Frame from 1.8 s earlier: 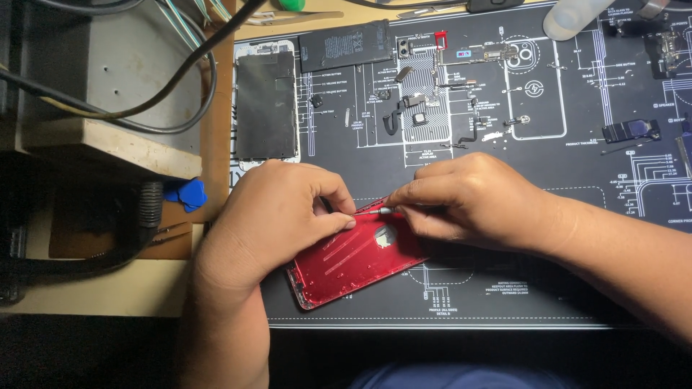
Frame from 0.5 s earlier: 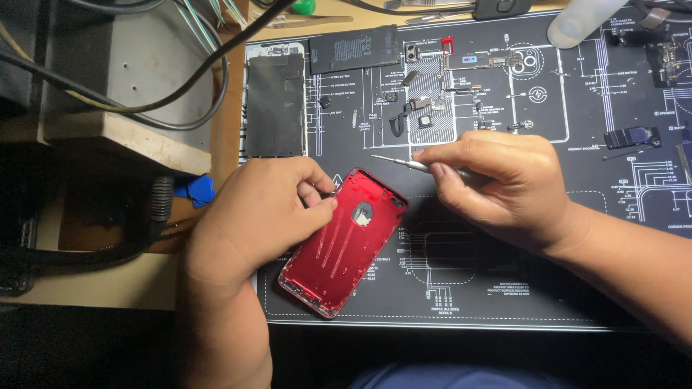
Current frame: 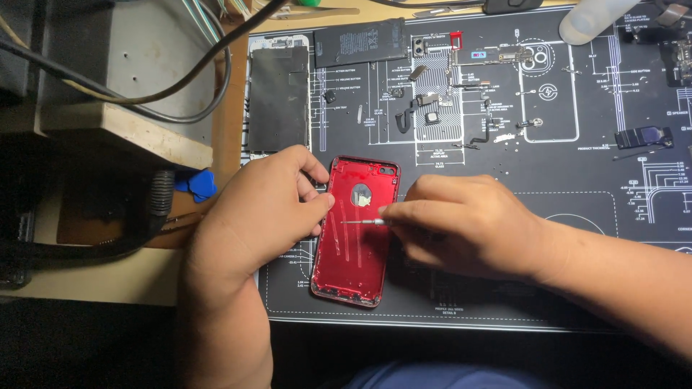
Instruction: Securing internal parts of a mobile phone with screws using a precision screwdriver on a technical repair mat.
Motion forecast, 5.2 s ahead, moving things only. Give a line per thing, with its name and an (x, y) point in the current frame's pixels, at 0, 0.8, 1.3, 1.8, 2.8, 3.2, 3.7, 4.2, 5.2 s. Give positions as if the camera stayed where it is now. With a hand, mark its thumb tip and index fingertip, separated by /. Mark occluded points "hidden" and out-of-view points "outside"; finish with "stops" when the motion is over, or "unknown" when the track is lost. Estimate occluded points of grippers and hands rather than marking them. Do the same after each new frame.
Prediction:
silver precision screwdriver: (385, 221) (366, 224) (362, 228) stops
left hand: (320, 199)/(327, 188) (326, 202)/(335, 161) (322, 216)/(332, 163) stops
right hand: (393, 232)/(387, 216) (389, 231)/(372, 222) stops

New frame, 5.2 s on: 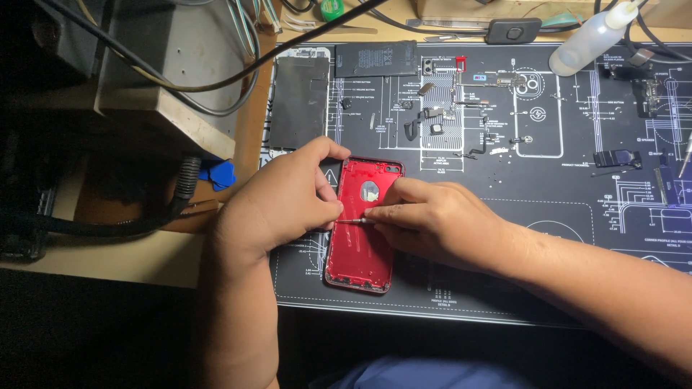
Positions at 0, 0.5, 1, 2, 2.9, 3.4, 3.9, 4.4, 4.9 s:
left hand: (330, 206)/(343, 159) (331, 206)/(343, 158) (333, 206)/(343, 159) (330, 204)/(345, 152) (330, 205)/(345, 153) (328, 205)/(346, 155) (331, 204)/(347, 154) (332, 205)/(348, 156) (344, 206)/(350, 158)
right hand: (386, 224)/(373, 215) (380, 227)/(372, 220) (381, 227)/(369, 222) (377, 227)/(368, 223) (368, 235)/(358, 216) (373, 225)/(365, 218) (369, 238)/(370, 224) (373, 226)/(372, 223) (371, 229)/(374, 227)

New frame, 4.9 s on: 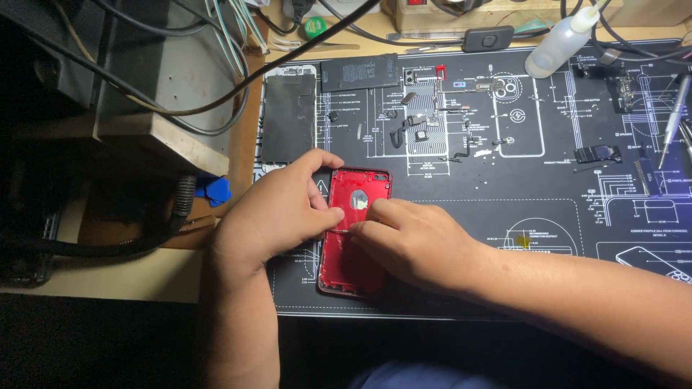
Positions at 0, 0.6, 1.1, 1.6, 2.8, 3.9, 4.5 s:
red phone back housing: (354, 232) (359, 242) (382, 229) (406, 247) (409, 252) stops
silver precision screwdriver: (351, 232) (455, 152) (545, 71) (502, 79) (523, 80) (471, 207) (449, 207)
thin black flex cable: (467, 136) (467, 136) (467, 136) (467, 136) (484, 111) (434, 241) hidden
left hand: (334, 215)/(339, 167) (336, 210)/(342, 170) (373, 187)/(410, 161) (413, 211)/(432, 200) (394, 188)/(404, 181) (405, 245)/(426, 228) (420, 230)/(413, 223)
right hand: (362, 235)/(365, 233) (437, 172)/(451, 176) (508, 105)/(547, 123) (481, 106)/(481, 98) (497, 89)/(498, 88) (454, 241)/(477, 243) (444, 236)/(451, 233)

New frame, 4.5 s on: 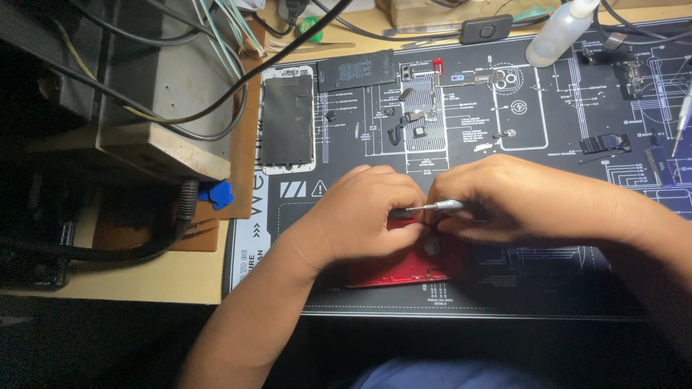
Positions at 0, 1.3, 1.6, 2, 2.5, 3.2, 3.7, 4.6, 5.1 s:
red phone back housing: (404, 253) (410, 253) (410, 252) (412, 253) stops
silver precision screwdriver: (447, 205) (460, 172) (462, 165) (463, 167) (465, 170) (466, 166) (468, 165) (467, 167) (462, 173)
thin black flex cable: hidden (444, 243) (445, 242) (448, 242) (446, 249) (453, 251) (451, 252) (462, 250) (459, 245)
left hand: (418, 229)/(411, 223) (427, 226)/(427, 222) (440, 224)/(436, 215) (447, 221)/(439, 217) (455, 219)/(444, 217) (453, 241)/(463, 237) (450, 231)/(457, 235) (448, 225)/(468, 223) (434, 223)/(434, 219)
right hand: (442, 235)/(449, 231) (475, 212)/(487, 198) (465, 205)/(491, 192) (466, 204)/(492, 191) (476, 211)/(497, 198) (469, 207)/(496, 190) (473, 205)/(496, 189) (474, 208)/(498, 194) (477, 218)/(489, 202)

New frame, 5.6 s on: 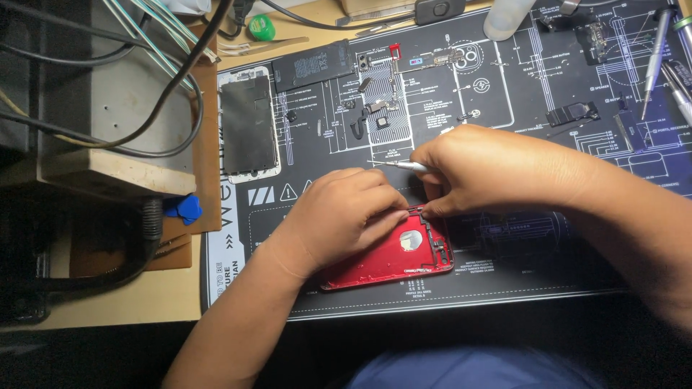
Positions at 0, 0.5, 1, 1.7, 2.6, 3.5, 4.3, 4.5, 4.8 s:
right hand: (434, 212)/(445, 195) (436, 209)/(451, 195) (436, 211)/(450, 194) (435, 206)/(451, 195) (438, 207)/(449, 195) (438, 204)/(452, 191) (431, 207)/(450, 191) (430, 205)/(449, 190) (435, 202)/(456, 186)

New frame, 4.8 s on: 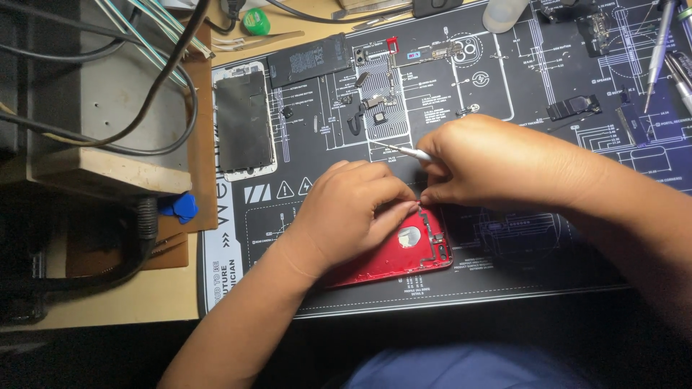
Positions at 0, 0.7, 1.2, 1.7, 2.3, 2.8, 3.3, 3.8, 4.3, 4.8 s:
silver precision screwdriver: (419, 155) (418, 160) (425, 155) (519, 84) (517, 99) (507, 103) (479, 112) (417, 85) (406, 94) (397, 93)
left hand: (415, 206)/(407, 204) (412, 205)/(404, 203) (410, 202)/(406, 198) (413, 205)/(403, 207) (423, 204)/(417, 202) (420, 207)/(429, 200) (416, 209)/(424, 201) (295, 125)/(309, 115) (346, 162)/(331, 173) (345, 177)/(326, 183)
right hand: (434, 198)/(455, 181) (429, 205)/(450, 189) (436, 191)/(456, 182) (528, 90)/(556, 113) (544, 107)/(550, 115) (523, 112)/(538, 116) (481, 122)/(506, 119) (459, 97)/(415, 66) (433, 97)/(414, 87) (432, 92)/(399, 87)

